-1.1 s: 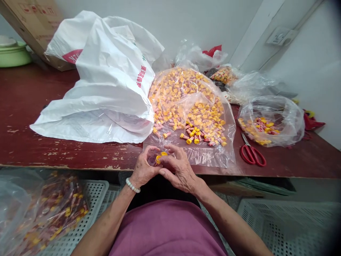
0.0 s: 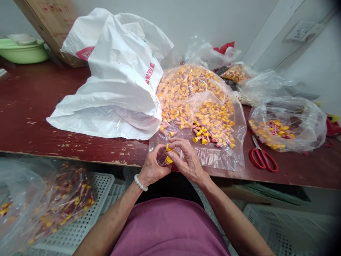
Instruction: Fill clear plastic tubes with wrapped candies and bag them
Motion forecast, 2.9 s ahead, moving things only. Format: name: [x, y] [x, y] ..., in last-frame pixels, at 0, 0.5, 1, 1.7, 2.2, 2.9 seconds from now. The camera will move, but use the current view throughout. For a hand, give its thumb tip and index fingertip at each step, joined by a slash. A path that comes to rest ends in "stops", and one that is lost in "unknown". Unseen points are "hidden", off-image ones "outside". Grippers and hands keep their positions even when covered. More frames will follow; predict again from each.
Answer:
yellow and red candy: [169, 160] [161, 155] [168, 158] [165, 158] [164, 156] hidden
yellow and red candy: [169, 148] [161, 147] [168, 149] [164, 149] [164, 148] hidden
yellow and red candy: hidden hidden [182, 140] [157, 150] stops
left hand: [172, 165]/[170, 150] [167, 161]/[162, 148] [170, 164]/[169, 151] [169, 163]/[166, 151] [166, 162]/[163, 148] [168, 164]/[166, 152]
right hand: [170, 152]/[169, 148] [190, 144]/[183, 137] [185, 141]/[184, 134] [187, 143]/[184, 139] [203, 140]/[201, 135] [172, 163]/[158, 159]

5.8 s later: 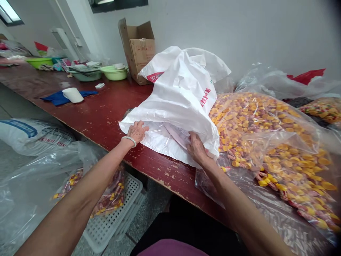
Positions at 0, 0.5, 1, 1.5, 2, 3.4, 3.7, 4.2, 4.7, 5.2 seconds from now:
bunch of clear plastic tubes: hidden [169, 148] [168, 158] [166, 167] [168, 169] [141, 159] [145, 153] [137, 152] [136, 152] [164, 162]
left hand: [143, 134]/[148, 131] [164, 152]/[168, 146] [168, 159]/[169, 151] [167, 174]/[168, 171] [172, 167]/[170, 164] [145, 160]/[150, 150] [155, 158]/[148, 145] [147, 156]/[143, 145] [146, 153]/[142, 145] [171, 166]/[168, 154]
right hand: [191, 145]/[187, 132] [171, 153]/[171, 144] [169, 157]/[168, 154] [169, 165]/[166, 156] [170, 172]/[169, 160] [161, 143]/[162, 138] [149, 149]/[149, 151] [160, 133]/[158, 128] [155, 140]/[153, 137] [174, 167]/[168, 153]

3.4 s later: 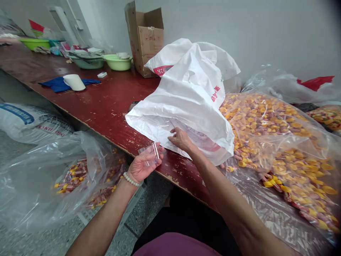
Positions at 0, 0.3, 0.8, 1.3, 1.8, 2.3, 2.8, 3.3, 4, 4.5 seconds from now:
bunch of clear plastic tubes: [151, 154] [155, 148] [146, 147] [146, 146] [174, 158] [196, 165] [195, 173] [214, 188] [224, 192] [227, 195]
yellow and red candy: hidden hidden hidden hidden hidden hidden hidden [272, 184] [241, 200] [238, 200]
left hand: [156, 155]/[159, 145] [166, 153]/[158, 140] [158, 151]/[152, 140] [157, 147]/[152, 139] [182, 163]/[178, 150] [206, 177]/[197, 157] [208, 186]/[196, 164] [230, 209]/[219, 180] [242, 213]/[228, 182] [241, 214]/[231, 185]
right hand: [169, 139]/[170, 133] [160, 144]/[159, 146] [168, 128]/[165, 124] [163, 135]/[160, 132] [183, 164]/[178, 149] [213, 182]/[208, 163] [243, 174]/[238, 169] [279, 185]/[266, 177] [258, 214]/[245, 198] [270, 181]/[267, 177]

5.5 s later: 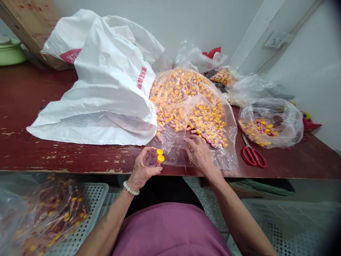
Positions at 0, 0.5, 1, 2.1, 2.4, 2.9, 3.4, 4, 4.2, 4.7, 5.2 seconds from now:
bunch of clear plastic tubes: [153, 159] [163, 165] [159, 164] [160, 161] [159, 158] [160, 160] [155, 158] [159, 159] [160, 161] [158, 158] [152, 162]
yellow and red candy: [160, 159] [171, 167] [167, 168] hidden hidden hidden hidden hidden hidden hidden hidden
yellow and red candy: [160, 151] [170, 159] hidden hidden hidden hidden hidden hidden hidden hidden hidden
yellow and red candy: hidden [173, 147] [161, 155] [161, 152] [158, 150] [161, 152] [153, 149] [159, 150] hidden hidden hidden
yellow and red candy: hidden hidden hidden hidden hidden hidden hidden [186, 131] [161, 154] [156, 160] [147, 161]
left hand: [164, 168]/[157, 152] [169, 174]/[167, 156] [169, 174]/[165, 157] [171, 175]/[165, 156] [167, 171]/[162, 153] [169, 171]/[165, 155] [165, 168]/[158, 153] [168, 170]/[162, 153] [171, 170]/[166, 153] [170, 170]/[165, 153] [165, 175]/[162, 159]
right hand: [188, 147]/[182, 141] [177, 147]/[176, 141] [168, 158]/[163, 155] [168, 165]/[162, 162] [162, 171]/[159, 164] [169, 158]/[165, 151] [190, 132]/[186, 133] [188, 129]/[184, 128] [164, 156]/[162, 149] [154, 173]/[155, 158] [155, 185]/[153, 151]

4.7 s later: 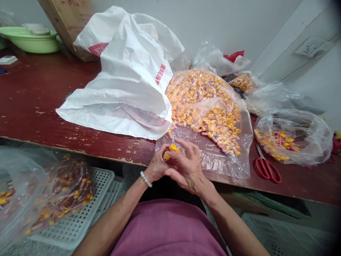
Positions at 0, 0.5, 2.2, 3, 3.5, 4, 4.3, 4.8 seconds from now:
yellow and red candy: [167, 155] [159, 155] hidden hidden hidden hidden hidden hidden
left hand: [180, 167]/[176, 150] [175, 171]/[173, 155] [7, 143]/outside [145, 111]/[147, 106] [129, 132]/[136, 121] [119, 130]/[125, 128] [117, 133]/[124, 127] [125, 134]/[122, 133]
right hand: [166, 167]/[167, 153] [163, 179]/[167, 146] [138, 133]/[134, 130] [149, 113]/[147, 104] [144, 127]/[140, 125] [144, 121]/[142, 119] [146, 125]/[142, 120] [145, 125]/[140, 121]

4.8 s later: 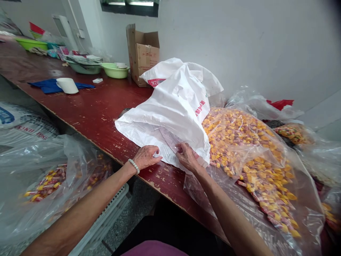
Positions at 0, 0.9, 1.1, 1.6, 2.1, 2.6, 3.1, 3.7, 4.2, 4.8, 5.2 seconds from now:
bunch of clear plastic tubes: [157, 154] [162, 148] [161, 150] [153, 149] [154, 146] [153, 147] [153, 150] [166, 161] [180, 168] [178, 164] [178, 165]
left hand: [160, 157]/[158, 155] [164, 151]/[166, 147] [165, 154]/[168, 150] [153, 146]/[157, 140] [161, 146]/[156, 139] [163, 150]/[159, 143] [164, 154]/[159, 146] [175, 171]/[172, 158] [188, 183]/[185, 158] [186, 171]/[181, 156] [187, 172]/[183, 157]
right hand: [179, 153]/[176, 147] [178, 152]/[179, 146] [172, 155]/[168, 149] [171, 142]/[168, 137] [158, 150]/[158, 147] [176, 142]/[176, 140] [169, 154]/[170, 151] [176, 164]/[172, 156] [186, 176]/[181, 160] [258, 206]/[256, 197] [267, 195]/[280, 196]

